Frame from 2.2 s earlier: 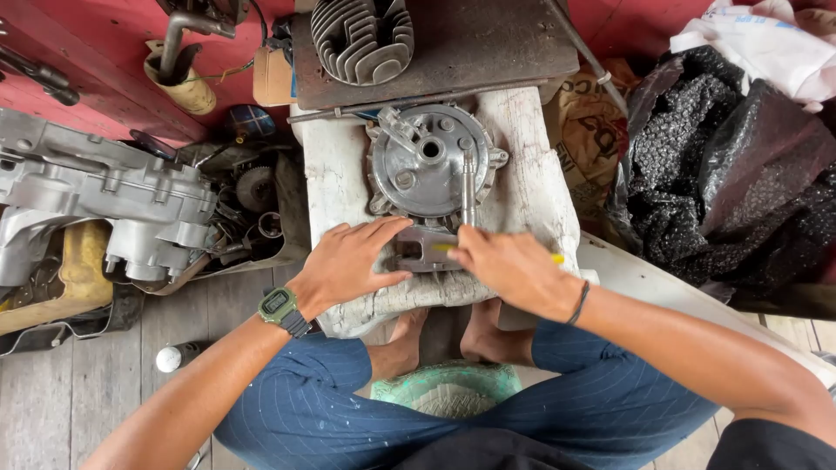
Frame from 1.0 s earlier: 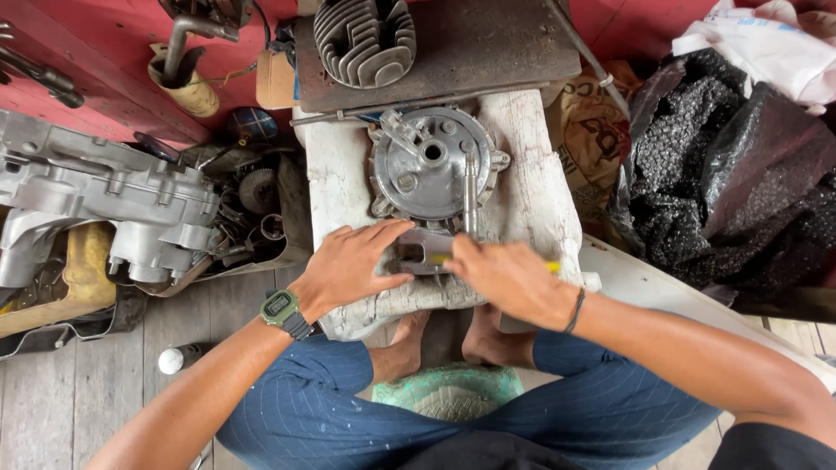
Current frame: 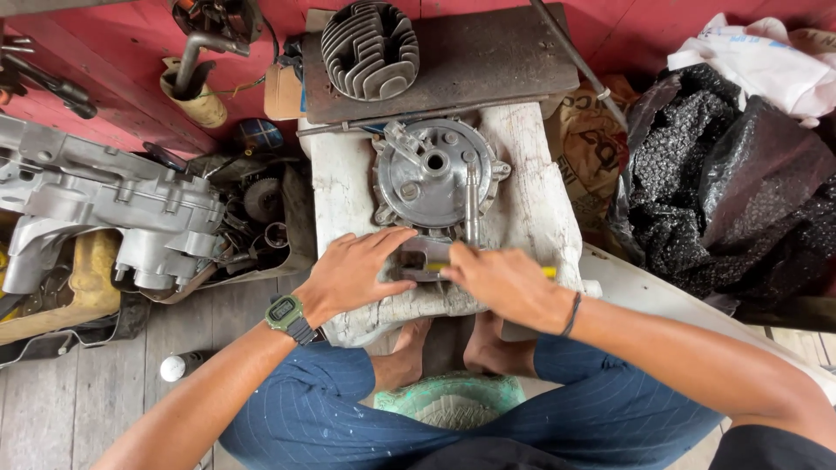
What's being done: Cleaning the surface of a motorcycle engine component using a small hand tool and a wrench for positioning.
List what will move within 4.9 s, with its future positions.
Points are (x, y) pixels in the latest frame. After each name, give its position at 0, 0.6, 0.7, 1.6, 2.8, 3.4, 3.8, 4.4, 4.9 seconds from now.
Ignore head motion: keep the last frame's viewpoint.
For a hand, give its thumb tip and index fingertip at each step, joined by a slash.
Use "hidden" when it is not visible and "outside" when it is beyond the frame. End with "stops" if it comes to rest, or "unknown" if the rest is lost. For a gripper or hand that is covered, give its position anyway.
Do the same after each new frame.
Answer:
right hand: (454, 273)/(464, 274) (455, 272)/(465, 271) (456, 261)/(466, 263) (460, 257)/(473, 258) (458, 269)/(460, 269) (452, 262)/(462, 261) (452, 263)/(464, 267) (457, 275)/(466, 277) (461, 276)/(473, 278)

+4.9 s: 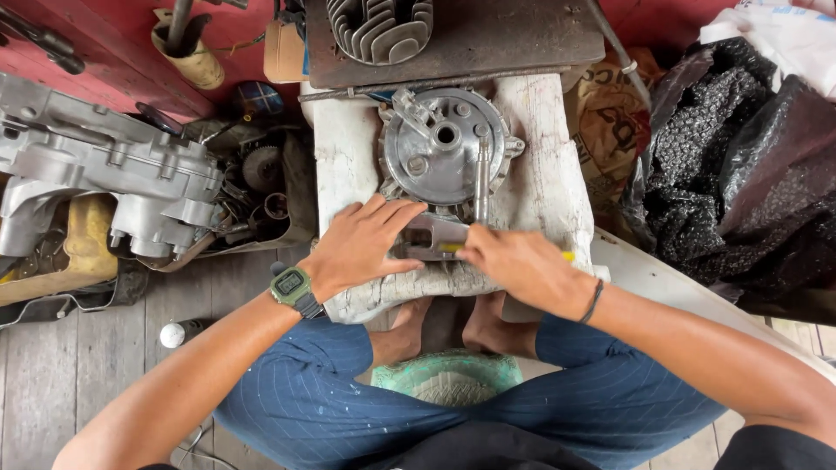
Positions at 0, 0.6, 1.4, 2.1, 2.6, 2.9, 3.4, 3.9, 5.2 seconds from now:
small yellow-handled wire brush: (506, 251) (512, 253) (514, 234) (509, 238) (500, 245) (492, 249) (505, 241) (511, 240) (524, 228)
right hand: (468, 255)/(480, 257) (470, 258)/(486, 254) (472, 234)/(487, 231) (467, 238)/(483, 238) (458, 247)/(471, 252) (453, 253)/(466, 252) (465, 240)/(479, 245) (468, 243)/(483, 242) (475, 235)/(496, 233)

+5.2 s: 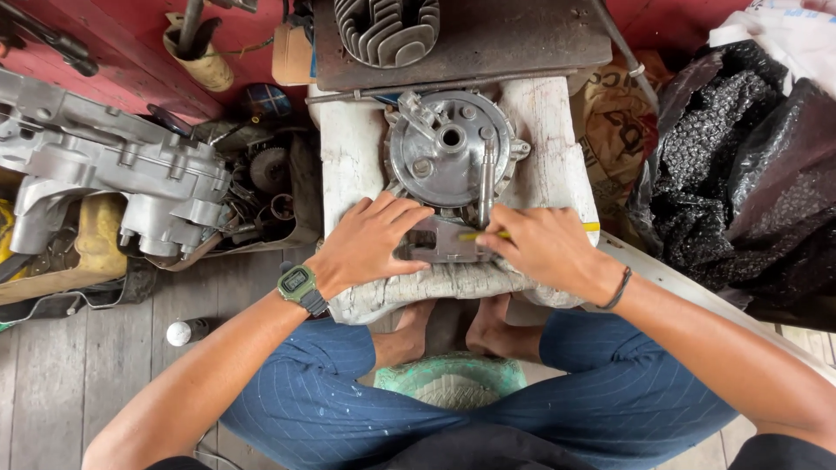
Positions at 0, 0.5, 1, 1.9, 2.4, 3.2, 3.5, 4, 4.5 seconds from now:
small yellow-handled wire brush: (529, 232) (524, 233) (521, 223) (513, 212) (499, 235) (506, 232) (501, 255) (517, 244) (522, 234)
right hand: (480, 239)/(501, 237) (481, 256)/(499, 250) (478, 252)/(499, 244) (471, 240)/(489, 232) (458, 252)/(470, 245) (465, 232)/(483, 235) (458, 261)/(475, 256) (476, 245)/(494, 247) (478, 235)/(496, 233)

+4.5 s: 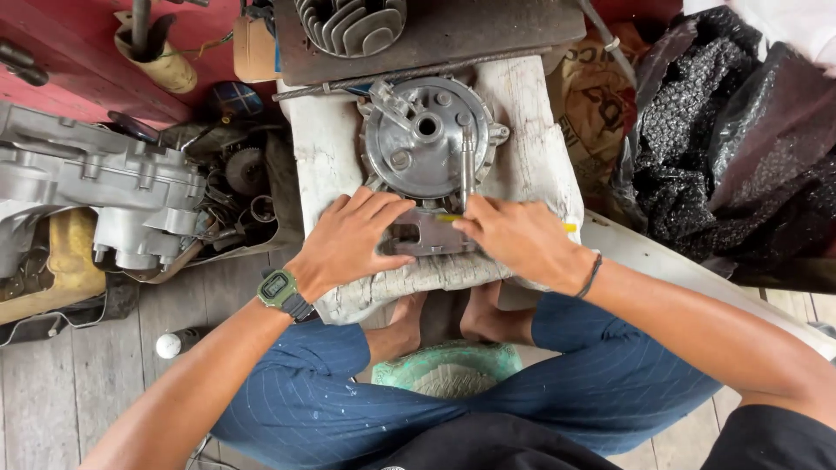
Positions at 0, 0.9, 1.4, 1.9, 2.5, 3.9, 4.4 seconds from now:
small yellow-handled wire brush: (507, 222) (511, 230) (513, 218) (516, 190) (492, 199) (485, 237) (506, 218)
left hand: (410, 260)/(409, 206) (409, 259)/(409, 206) (409, 259)/(409, 207) (408, 259)/(409, 208) (406, 259)/(406, 207) (429, 263)/(428, 212) (433, 265)/(426, 217)
right hand: (461, 226)/(480, 223) (464, 237)/(485, 237) (466, 238)/(489, 229) (474, 226)/(492, 220) (455, 245)/(475, 231) (483, 239)/(487, 238) (507, 229)/(515, 226)

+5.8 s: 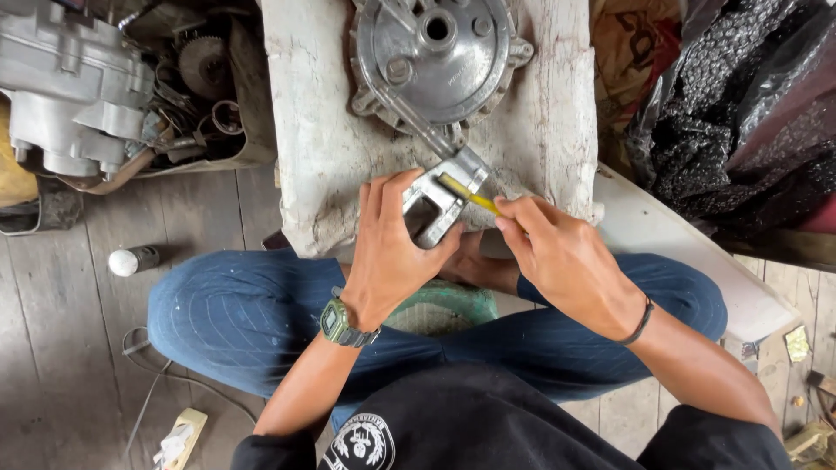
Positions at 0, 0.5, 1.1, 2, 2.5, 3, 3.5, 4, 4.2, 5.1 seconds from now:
small yellow-handled wire brush: (502, 210) (505, 181) (501, 196) (528, 160) (532, 165) (519, 185) (522, 178) (528, 181) (535, 171) (545, 170)
forked metal bracket with shaft: (451, 181) (446, 173) (455, 160) (459, 162) stops
left hand: (454, 226)/(419, 173) (459, 219)/(414, 168) (465, 203)/(423, 156) (462, 225)/(421, 165) (468, 217)/(424, 167) stops
right hand: (498, 220)/(497, 215) (509, 200)/(512, 201) (501, 203)/(498, 205) (524, 163)/(532, 178) (531, 170)/(539, 175) (515, 188)/(523, 191) (523, 176)/(528, 191) (522, 184)/(533, 180) (529, 175)/(536, 174) (540, 171)/(546, 175)

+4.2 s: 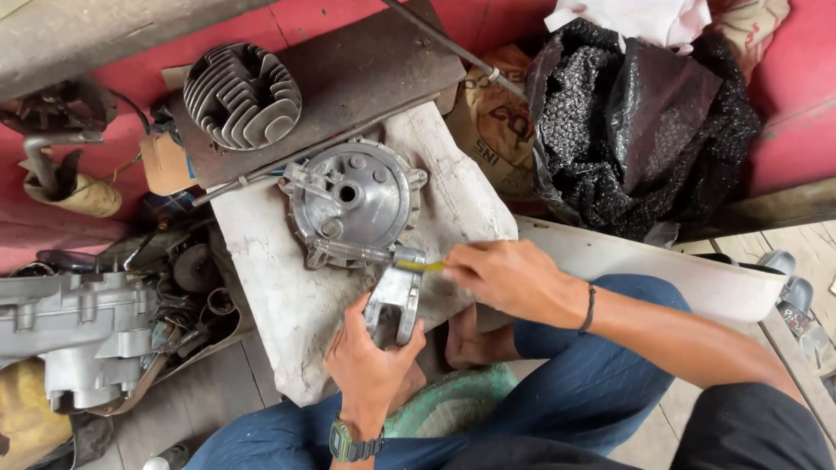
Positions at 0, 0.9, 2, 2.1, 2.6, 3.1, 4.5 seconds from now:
small yellow-handled wire brush: (455, 266) (461, 263) (462, 268) (453, 290) (460, 267) (454, 283) (452, 281)
right hand: (450, 272)/(458, 268) (456, 267)/(465, 266) (456, 272)/(471, 274) (451, 291)/(458, 293) (454, 271)/(461, 268) (448, 284)/(464, 296) (449, 284)/(458, 293)

